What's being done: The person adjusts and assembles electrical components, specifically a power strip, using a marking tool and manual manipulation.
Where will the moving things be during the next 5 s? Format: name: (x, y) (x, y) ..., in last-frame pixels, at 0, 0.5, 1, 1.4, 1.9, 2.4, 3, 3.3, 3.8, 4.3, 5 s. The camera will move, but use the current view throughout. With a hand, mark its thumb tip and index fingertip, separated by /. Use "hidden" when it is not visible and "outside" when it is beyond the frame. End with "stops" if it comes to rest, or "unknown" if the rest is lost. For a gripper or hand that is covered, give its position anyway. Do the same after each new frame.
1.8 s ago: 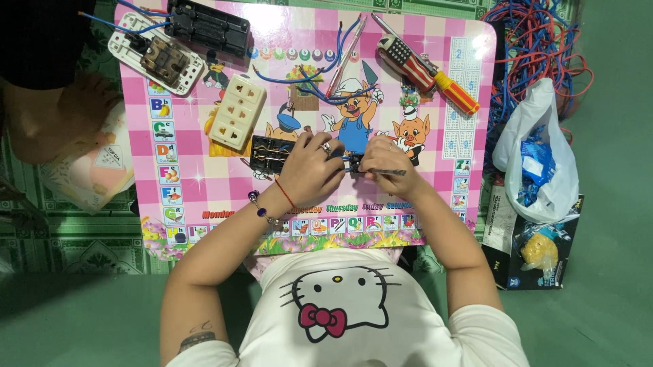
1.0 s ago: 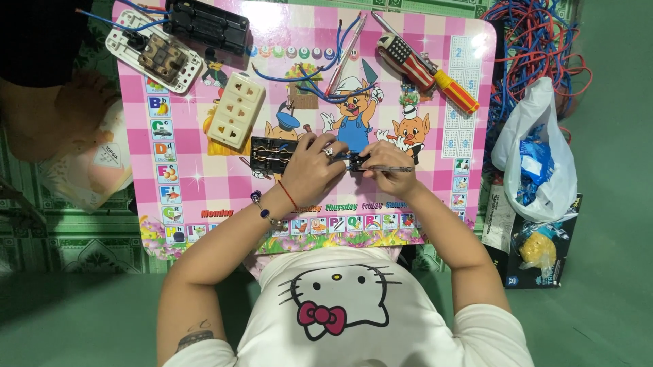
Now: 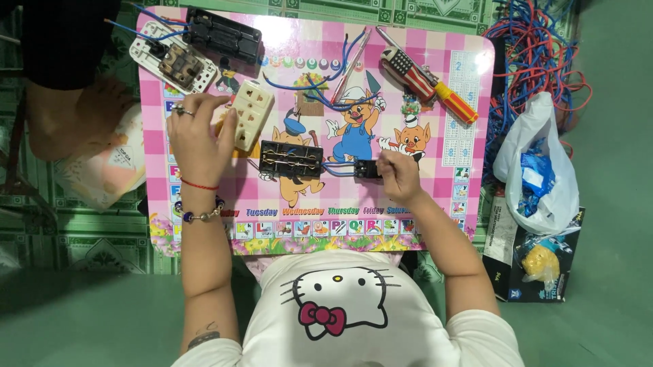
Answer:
cream three-socket power strip cover: (249, 115) (254, 114) (331, 161) (329, 159) (328, 158) (330, 157) (342, 163) (343, 164) (347, 163) (365, 157) (352, 169)
black power strip base with brass contacts: (291, 160) (329, 157) hidden hidden hidden hidden (307, 166) (307, 167) (306, 166) (325, 164) (337, 155)
small black switch block with blue wires: (371, 169) (407, 154) (407, 154) (405, 154) (405, 154) (406, 153) (426, 153) stops
thin metal screwdriver: (441, 129) (436, 124) (436, 122) (435, 119) (434, 119) (435, 118) (368, 180) (382, 170) (367, 164) (408, 143) (375, 168)
left hand: (232, 111)/(229, 104) (258, 138)/(229, 84) (322, 181)/(335, 138) (318, 176)/(332, 134) (318, 175)/(332, 133) (317, 176)/(328, 129) (311, 181)/(320, 147) (312, 180)/(322, 148) (310, 180)/(319, 146) (317, 176)/(317, 164) (316, 167)/(316, 164)
right hand: (383, 164)/(379, 166) (431, 132)/(418, 135) (431, 132)/(417, 135) (430, 132)/(417, 134) (430, 131)/(416, 135) (431, 132)/(417, 134) (359, 169)/(381, 166) (355, 183)/(379, 166) (349, 178)/(369, 169) (370, 174)/(399, 165) (355, 180)/(383, 176)

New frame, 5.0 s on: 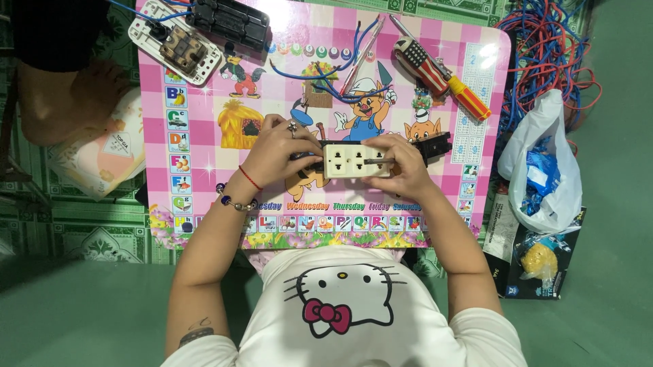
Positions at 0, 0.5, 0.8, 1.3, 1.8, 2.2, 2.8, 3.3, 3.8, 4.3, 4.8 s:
cream three-socket power strip cover: (356, 161) (354, 162) (348, 160) (334, 168) (333, 165) (335, 166) (335, 156) (336, 158) (333, 161) (342, 157) (342, 157)
thin metal screwdriver: (380, 161) (377, 171) (365, 173) (361, 172) (359, 158) (361, 156) (347, 152) (347, 156) (366, 158) (411, 151) (396, 143)
left hand: (320, 158)/(319, 155) (308, 149)/(317, 145) (312, 150)/(319, 141) (321, 181)/(333, 144) (322, 178)/(330, 143) (322, 181)/(328, 144) (317, 173)/(326, 136) (317, 178)/(323, 136) (274, 114)/(273, 100) (285, 125)/(288, 114) (288, 130)/(299, 114)
right hand: (359, 173)/(387, 169) (355, 176)/(383, 171) (348, 176)/(375, 171) (347, 176)/(369, 168) (347, 173)/(367, 169) (346, 174)/(370, 170) (339, 169)/(364, 161) (334, 172)/(360, 162) (354, 159)/(364, 164) (388, 160)/(369, 163) (379, 163)/(362, 166)

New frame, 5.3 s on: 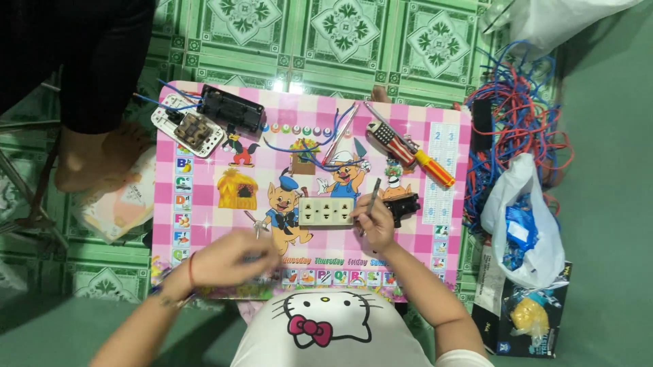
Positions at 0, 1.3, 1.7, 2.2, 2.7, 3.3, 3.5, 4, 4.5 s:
cream three-socket power strip cover: (326, 212) (326, 212) (326, 212) (326, 212) (326, 212) (337, 205) stops
thin metal screwdriver: (372, 199) (380, 197) (394, 185) (395, 185) (392, 186) (402, 167) (403, 172) (390, 193) (389, 194)
left hand: (271, 261)/(276, 269) (242, 278)/(247, 275) (194, 179)/(223, 183) (306, 164)/(304, 158) (300, 169)/(299, 168) (317, 197)/(313, 188) (331, 203)/(326, 197) (335, 205)/(332, 204) (339, 206)/(329, 200)
right hand: (362, 213)/(350, 215) (369, 208)/(358, 211) (385, 203)/(372, 213) (386, 199)/(375, 211) (381, 199)/(371, 210) (391, 190)/(377, 196) (384, 185)/(366, 190) (377, 192)/(362, 193) (376, 193)/(360, 196)

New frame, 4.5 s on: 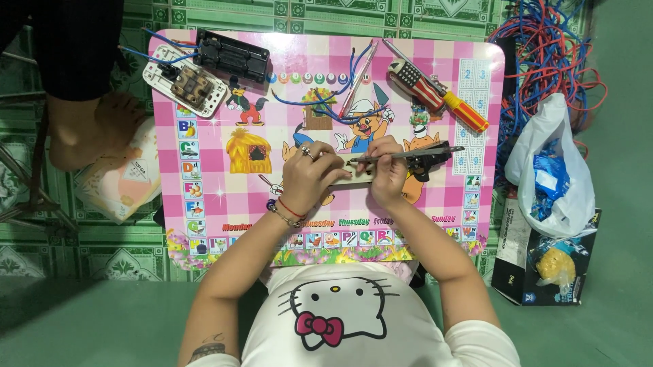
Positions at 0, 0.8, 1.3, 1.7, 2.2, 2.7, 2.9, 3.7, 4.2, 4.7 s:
thin metal screwdriver: (406, 154) (385, 170) (366, 172) (346, 166) (320, 157) (344, 153) (347, 159) (350, 161) stops
left hand: (351, 171)/(339, 164) (349, 193)/(341, 164) (342, 178)/(346, 157) (348, 176)/(349, 161) (348, 172)/(353, 165) (342, 163)/(354, 154) (350, 170)/(355, 149) (349, 172)/(351, 157) (348, 166)/(353, 164) (325, 149)/(342, 139)
right hand: (391, 154)/(373, 158) (362, 177)/(354, 173) (341, 175)/(343, 169) (336, 169)/(339, 169) (341, 168)/(341, 165) (340, 167)/(339, 162) (342, 167)/(341, 165) (342, 165)/(342, 166) (345, 162)/(343, 166) (339, 167)/(337, 168)

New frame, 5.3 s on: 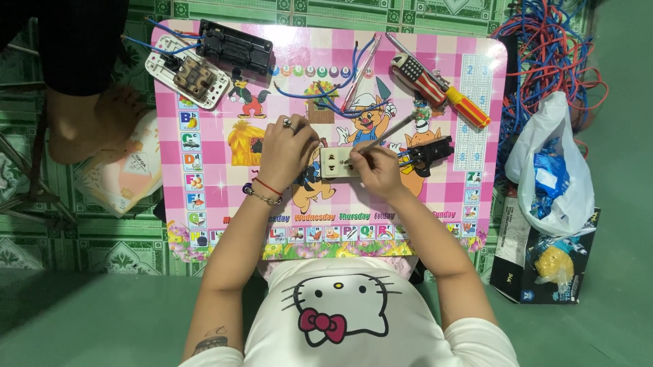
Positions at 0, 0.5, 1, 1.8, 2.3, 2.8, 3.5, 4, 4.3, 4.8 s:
thin metal screwdriver: (386, 135) (361, 160) (376, 155) (356, 158) (455, 114) (453, 122) (445, 121) (403, 130) (397, 137) (381, 147)
left hand: (317, 140)/(315, 141) (311, 124)/(316, 114) (311, 127)/(321, 123) (311, 126)/(320, 125) (324, 139)/(329, 124) (369, 164)/(362, 166) (364, 181)/(362, 164) (356, 172)/(357, 152) (353, 172)/(357, 153) (350, 171)/(356, 151)
right hand: (351, 153)/(349, 161) (348, 160)/(343, 163) (351, 162)/(343, 163) (339, 163)/(343, 164) (420, 120)/(407, 124) (420, 124)/(405, 126) (406, 128)/(394, 133) (372, 143)/(366, 150) (367, 145)/(363, 153) (358, 153)/(357, 157)

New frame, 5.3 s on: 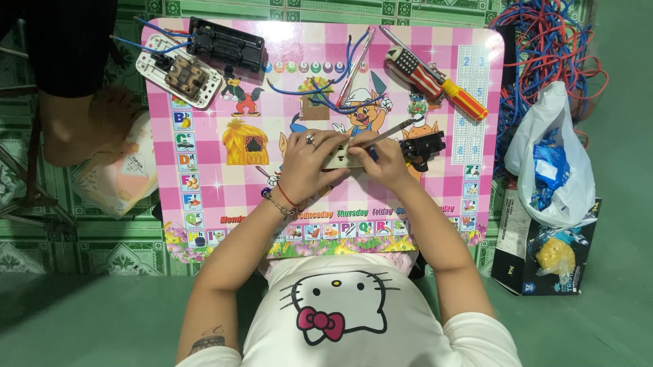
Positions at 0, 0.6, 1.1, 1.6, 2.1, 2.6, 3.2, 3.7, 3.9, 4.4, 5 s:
thin metal screwdriver: (384, 136) (374, 143) (377, 151) (376, 144) (375, 135) (375, 135) (373, 139) (376, 139) (376, 144) (383, 131) (361, 154)

